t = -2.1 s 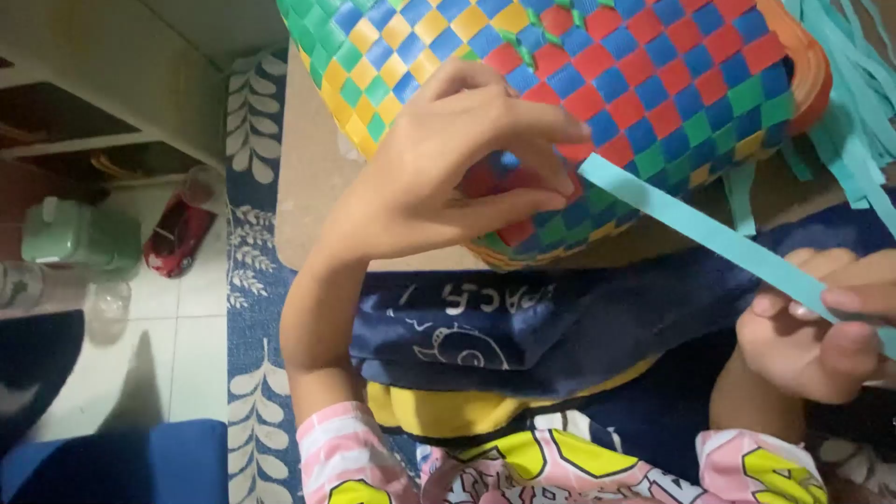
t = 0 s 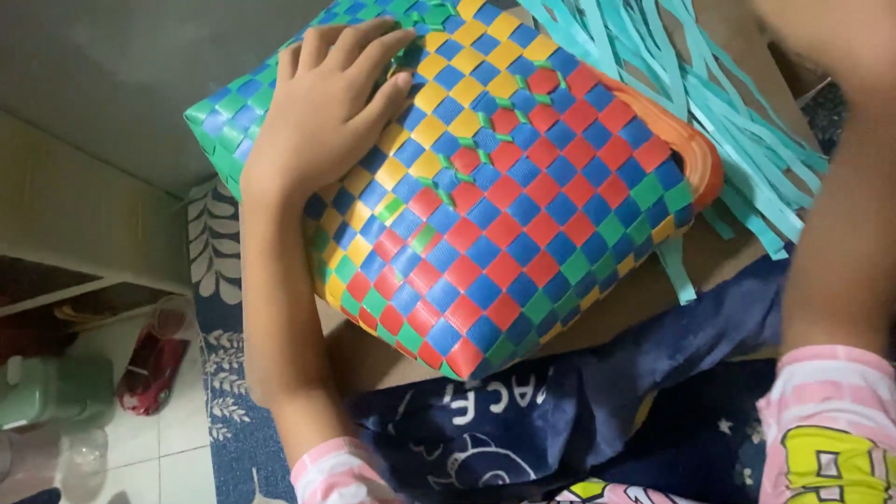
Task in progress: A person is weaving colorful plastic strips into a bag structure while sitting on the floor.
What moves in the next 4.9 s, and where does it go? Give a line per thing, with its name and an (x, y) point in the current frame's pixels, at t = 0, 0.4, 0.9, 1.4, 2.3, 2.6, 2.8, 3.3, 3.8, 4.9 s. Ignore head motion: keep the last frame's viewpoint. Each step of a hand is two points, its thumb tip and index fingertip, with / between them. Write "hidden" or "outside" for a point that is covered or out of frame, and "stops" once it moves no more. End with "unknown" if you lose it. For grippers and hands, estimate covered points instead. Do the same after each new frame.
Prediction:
multicolored woven plastic bag: (469, 168) (457, 162) (452, 170) (451, 168) (450, 169) (456, 168) (454, 163) (453, 163) (447, 162) (441, 165)
wide turquoise plastic strip: hidden hidden hidden hidden hidden hidden (599, 11) (528, 87) (516, 134) (603, 11)
left hand: (405, 77)/(407, 30) (401, 74)/(405, 25) (404, 82)/(404, 35) (404, 78)/(405, 32) (394, 80)/(395, 35) (404, 78)/outside (413, 59)/outside (443, 104)/(426, 85) (442, 100)/(427, 86) (440, 101)/(422, 56)
right hand: (745, 56)/(778, 58) (691, 32)/outside outside (683, 31)/outside unknown

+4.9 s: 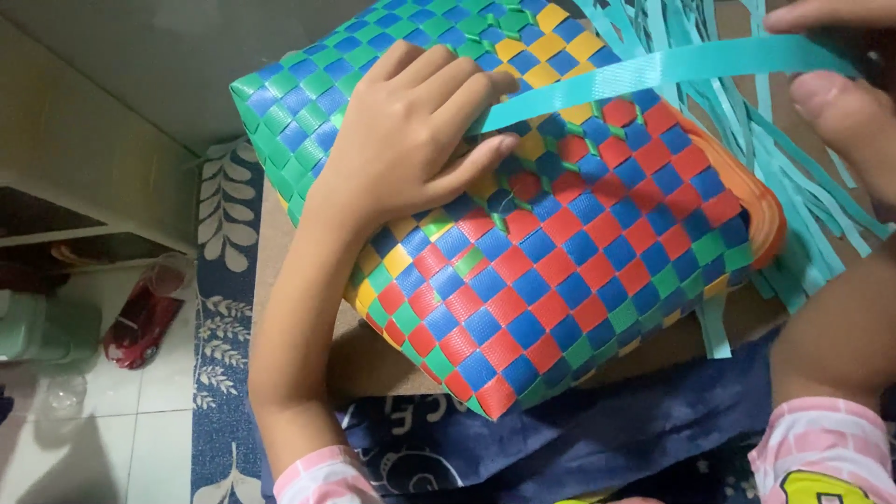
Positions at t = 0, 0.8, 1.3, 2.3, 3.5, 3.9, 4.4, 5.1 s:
wide turquoise plastic strip: (700, 62) (806, 84) (841, 91) (777, 84) (607, 255) (582, 270) (579, 297) (650, 244)
left hand: (518, 125)/(506, 75) (385, 90)/(330, 71) (431, 110)/(436, 126) (476, 132)/(486, 146) (515, 125)/(513, 114) (509, 115)/(528, 102) (509, 107)/(521, 106) (449, 81)/(467, 73)
right hand: (802, 82)/(771, 29) (819, 67)/(812, 61) (798, 41)/(782, 65) (771, 90)/(750, 55) (702, 370)/(609, 338) (705, 382)/(603, 370) (669, 378)/(604, 369) (649, 347)/(655, 268)

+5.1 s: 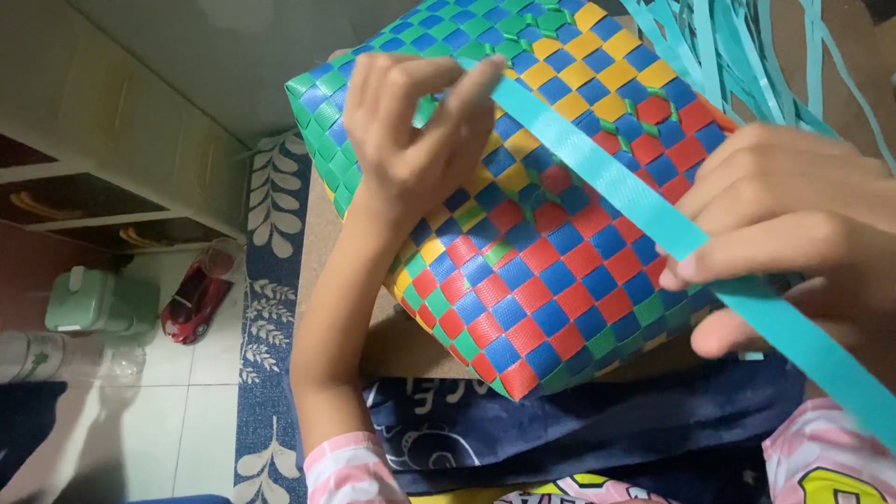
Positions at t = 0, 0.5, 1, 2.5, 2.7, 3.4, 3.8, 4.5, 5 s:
multicolored woven plastic bag: (539, 179) (536, 192) (528, 205) (528, 193) stops
wide turquoise plastic strip: (686, 245) (658, 316) (706, 325) (753, 377) (743, 389) (718, 381) (708, 386) (695, 356) (659, 332)
left hand: (480, 72)/(498, 64) (531, 121)/(547, 120) (534, 182)/(535, 126) (521, 126)/(530, 94) stops
right hand: (680, 353)/(691, 270) (589, 214)/(574, 201) (654, 264)/(663, 277) (641, 312)/(663, 320) (626, 299)/(638, 316) (643, 307)/(632, 299) (642, 302)/(625, 303) (643, 288)/(628, 286) (634, 300)/(626, 300)

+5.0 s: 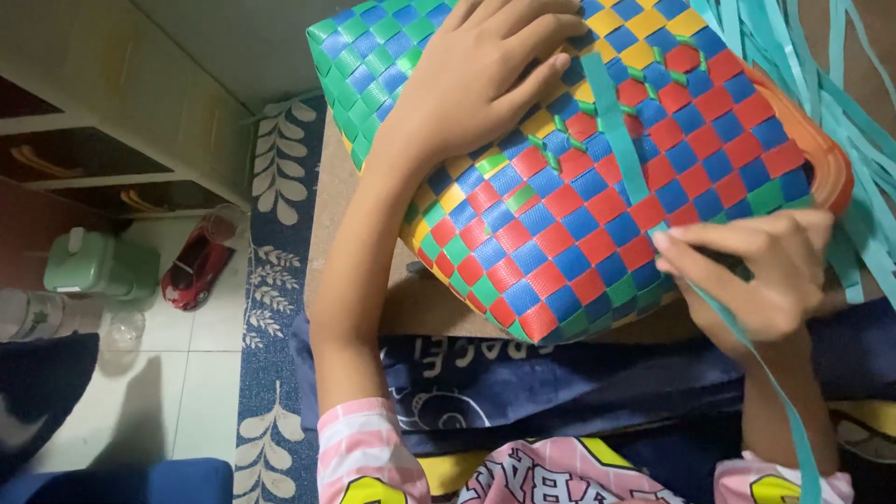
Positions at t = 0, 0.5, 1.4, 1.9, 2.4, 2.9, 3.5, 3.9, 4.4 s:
wide turquoise plastic strip: (686, 277) (681, 261) (635, 184) (622, 173) (608, 149) (606, 136) (621, 124) (618, 111) (610, 129)
left hand: (569, 58)/(577, 29) (562, 61)/(573, 29) (560, 64)/(558, 34) (488, 4)/outside (504, 9)/outside (511, 17)/outside (516, 17)/outside (524, 22)/outside (522, 16)/outside
right hand: (661, 249)/(655, 246) (681, 276)/(684, 276) (664, 273)/(668, 268) (666, 297)/(670, 286) (663, 301)/(671, 285) (685, 307)/(680, 314) (656, 318)/(662, 321) (669, 307)/(665, 323) (699, 255)/(685, 269)

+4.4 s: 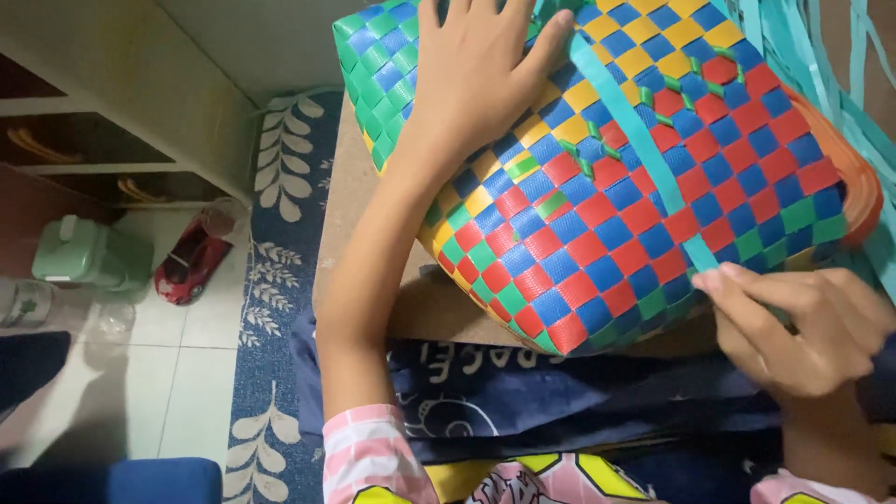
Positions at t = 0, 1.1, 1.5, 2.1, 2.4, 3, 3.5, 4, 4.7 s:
wide turquoise plastic strip: (637, 136) (634, 102) (641, 98) (654, 96) (650, 85) (675, 91) (678, 71) (668, 84) (666, 67)
left hand: (560, 16)/outside (567, 36)/outside stops
right hand: (721, 268)/(708, 281) (680, 276)/(679, 238) (686, 306)/(676, 249) (700, 229)/(700, 208) (654, 178)/(692, 149) (705, 297)/(696, 180) (710, 276)/(705, 194) (713, 263)/(714, 196) (711, 227)/(725, 200)

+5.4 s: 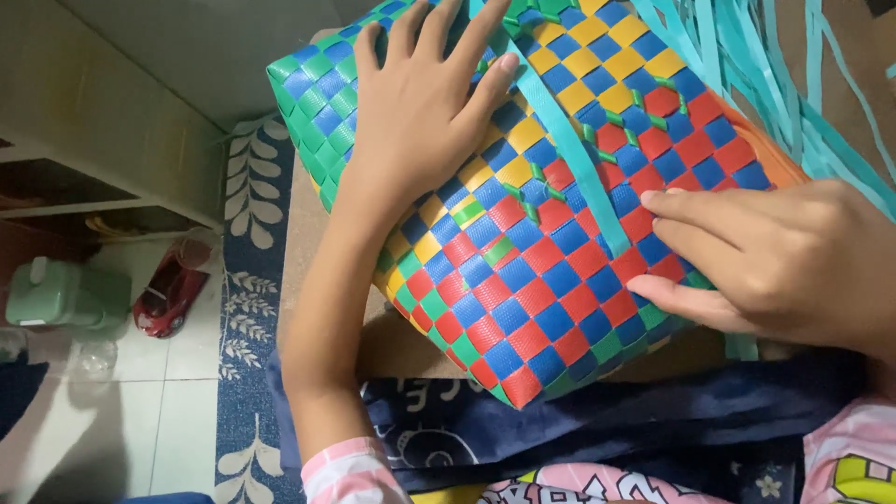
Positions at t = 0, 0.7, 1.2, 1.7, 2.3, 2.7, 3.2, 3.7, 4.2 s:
narrow turquoise plastic strip: hidden hidden hidden (807, 56) (846, 14) (805, 159) (678, 358) (713, 291) (689, 244)
left hand: (506, 67)/outside (507, 67)/outside (507, 68)/(507, 4) (506, 68)/(505, 3) (518, 42)/outside (608, 147)/(620, 18) (592, 123)/(616, 78) (603, 149)/(626, 103) (612, 216)/(627, 178)
right hand: (654, 272)/(670, 228) (724, 70)/(729, 53) (750, 108)/(764, 75) (811, 14)/(797, 11) (877, 60)/(849, 13) (837, 252)/(812, 239) (761, 471)/(749, 468) (761, 410)/(740, 363) (756, 376)/(737, 302)

